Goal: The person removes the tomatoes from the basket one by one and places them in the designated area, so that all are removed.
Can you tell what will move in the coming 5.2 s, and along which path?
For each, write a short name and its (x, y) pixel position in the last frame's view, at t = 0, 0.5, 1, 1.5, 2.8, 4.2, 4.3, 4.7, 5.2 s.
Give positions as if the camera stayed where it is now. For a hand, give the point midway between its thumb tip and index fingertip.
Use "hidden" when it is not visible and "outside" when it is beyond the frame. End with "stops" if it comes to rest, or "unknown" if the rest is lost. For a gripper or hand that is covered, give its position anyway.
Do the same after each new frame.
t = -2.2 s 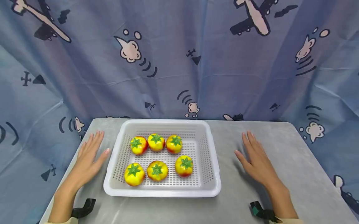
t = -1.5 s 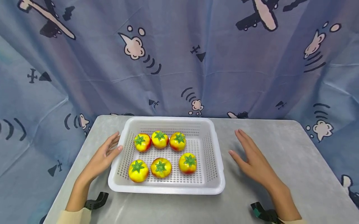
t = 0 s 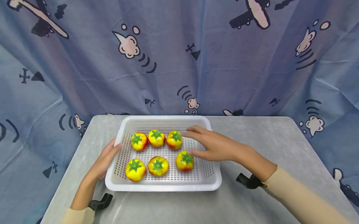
yellow-red tomato with green stem: (185, 162) (185, 162) (184, 161) (182, 162) (177, 162) (188, 147) (191, 144) (204, 136) (216, 136)
right hand: (191, 144) (185, 156) (184, 163) (185, 165) (181, 164) (191, 148) (193, 146) (207, 137) (219, 136)

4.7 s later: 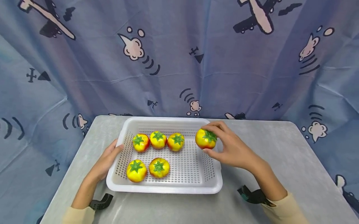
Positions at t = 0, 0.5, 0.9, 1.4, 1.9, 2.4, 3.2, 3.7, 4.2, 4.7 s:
yellow-red tomato with green stem: (206, 139) (219, 139) (225, 137) (229, 138) (226, 142) stops
right hand: (209, 140) (221, 139) (229, 137) (233, 138) (230, 141) stops

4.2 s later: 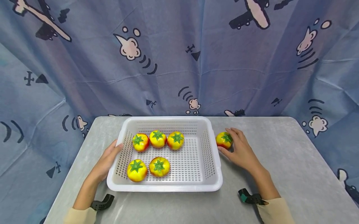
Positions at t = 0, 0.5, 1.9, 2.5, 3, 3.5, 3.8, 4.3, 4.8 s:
right hand: (228, 139) (228, 138) (210, 130) (189, 130) (170, 149) (164, 158) (161, 166) (161, 173) (162, 171)

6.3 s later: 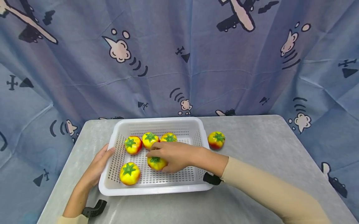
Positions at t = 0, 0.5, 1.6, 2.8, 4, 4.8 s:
yellow-red tomato with green stem: (158, 161) (164, 148) (192, 137) (219, 135) (235, 135) (235, 139)
right hand: (161, 164) (167, 151) (195, 138) (224, 134) (239, 134) (238, 138)

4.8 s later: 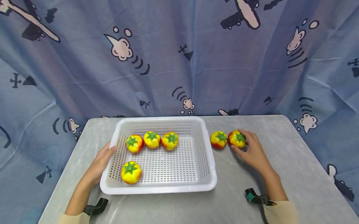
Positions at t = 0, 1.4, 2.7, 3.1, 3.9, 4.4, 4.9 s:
right hand: (241, 138) (241, 138) (237, 135) (230, 134) (212, 135) (195, 136) (176, 140)

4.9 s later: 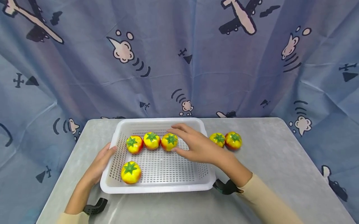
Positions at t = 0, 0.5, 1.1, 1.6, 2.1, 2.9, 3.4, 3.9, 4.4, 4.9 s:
yellow-red tomato with green stem: (131, 172) (131, 172) (131, 172) (131, 172) (131, 172) (130, 174) (130, 175) (131, 177) (132, 173) (139, 167)
right hand: (176, 141) (159, 150) (148, 159) (138, 165) (132, 171) (130, 177) (135, 177) (135, 178) (136, 176) (142, 168)

